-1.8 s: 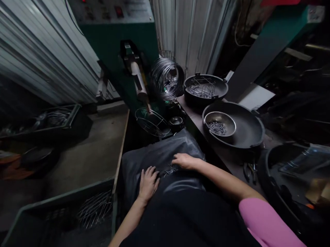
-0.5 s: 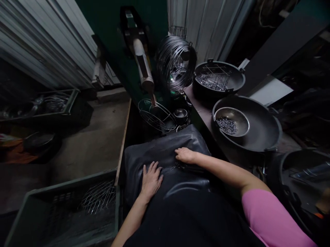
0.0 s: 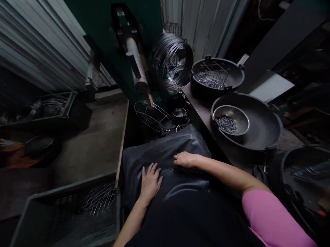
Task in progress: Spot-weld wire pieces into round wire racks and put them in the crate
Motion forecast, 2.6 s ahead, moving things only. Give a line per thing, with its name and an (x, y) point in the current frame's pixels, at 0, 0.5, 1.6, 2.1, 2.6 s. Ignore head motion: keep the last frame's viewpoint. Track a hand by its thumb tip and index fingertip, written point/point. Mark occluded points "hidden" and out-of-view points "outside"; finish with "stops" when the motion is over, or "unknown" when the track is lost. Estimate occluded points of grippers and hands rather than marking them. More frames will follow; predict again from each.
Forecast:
left hand: (160, 176)/(162, 170) (158, 177)/(161, 169) (161, 127)/(174, 122) (159, 128)/(171, 125) (157, 132)/(160, 132)
right hand: (178, 164)/(177, 165) (178, 163)/(178, 163) (186, 163)/(182, 162) (184, 163)/(180, 160) (184, 161)/(181, 159)

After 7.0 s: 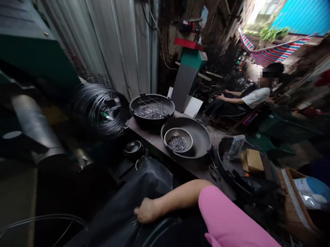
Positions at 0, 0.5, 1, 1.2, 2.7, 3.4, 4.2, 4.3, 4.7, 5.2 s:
round wire rack: hidden outside outside outside outside outside (77, 206) (80, 201) (74, 192) (83, 186)
short wire pieces: hidden hidden hidden hidden hidden (159, 186) (155, 181) (154, 181) (149, 185) (148, 178)
right hand: (143, 216)/(147, 219) (149, 206)/(148, 208) (144, 204)/(145, 206) (142, 213)/(143, 216) (141, 203)/(140, 209) (160, 191)/(158, 191) (156, 183)/(155, 184) (156, 183)/(155, 185) (150, 187)/(149, 186) (147, 180)/(149, 179)

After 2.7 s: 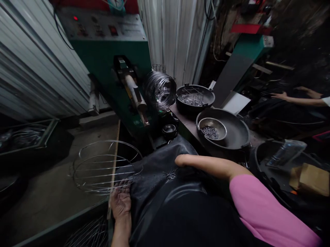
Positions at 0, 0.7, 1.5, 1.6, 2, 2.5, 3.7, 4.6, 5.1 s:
round wire rack: (107, 167) (109, 167) (142, 144) (143, 143) (141, 137) (145, 136) hidden (139, 129) (136, 125)
short wire pieces: hidden (189, 156) (186, 152) (185, 152) (181, 153) (182, 147) (180, 148) (176, 142) (153, 132)
left hand: (116, 187)/(120, 185) (119, 189)/(122, 183) (129, 153)/(118, 147) (132, 150)/(121, 145) (133, 146)/(122, 143) (135, 143)/(128, 144) unknown
right hand: (174, 162)/(173, 165) (189, 160)/(188, 159) (187, 154)/(185, 155) (187, 154)/(186, 156) (182, 154)/(182, 154) (182, 148)/(182, 148) (179, 149)/(181, 149) (176, 141)/(177, 142) (152, 132)/(153, 133)

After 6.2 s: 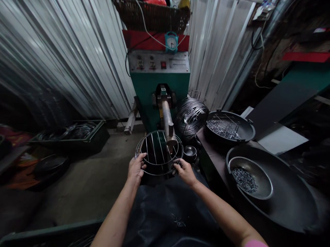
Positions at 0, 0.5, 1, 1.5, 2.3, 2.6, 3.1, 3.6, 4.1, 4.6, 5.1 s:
right hand: (174, 164)/(173, 164) (172, 162)/(172, 162) (172, 159)/(172, 159) (174, 156)/(174, 157) (191, 209)/(192, 210) (182, 168)/(180, 167) (172, 164)/(171, 164) (173, 161)/(172, 161) (172, 158)/(171, 158) (196, 191)/(193, 189) (194, 190)/(195, 191)

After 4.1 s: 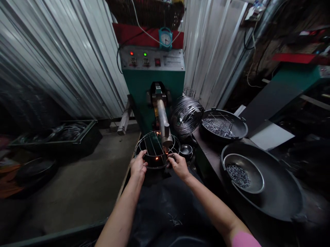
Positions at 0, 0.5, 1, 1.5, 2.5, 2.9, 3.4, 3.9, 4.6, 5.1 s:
left hand: (147, 150)/(141, 156) (144, 145)/(138, 146) (139, 155)/(132, 160) (147, 155)/(138, 160) (146, 153)/(139, 158) (146, 154)/(138, 160) (145, 152)/(139, 159) (145, 154)/(138, 161) (140, 154)/(136, 157) (147, 157)/(140, 162)
right hand: (168, 158)/(167, 158) (192, 189)/(190, 188) (190, 188)/(191, 189) (168, 167)/(167, 168) (169, 159)/(167, 160) (169, 159)/(168, 160) (169, 157)/(168, 159) (183, 158)/(180, 155) (194, 189)/(192, 187) (178, 163)/(175, 162)

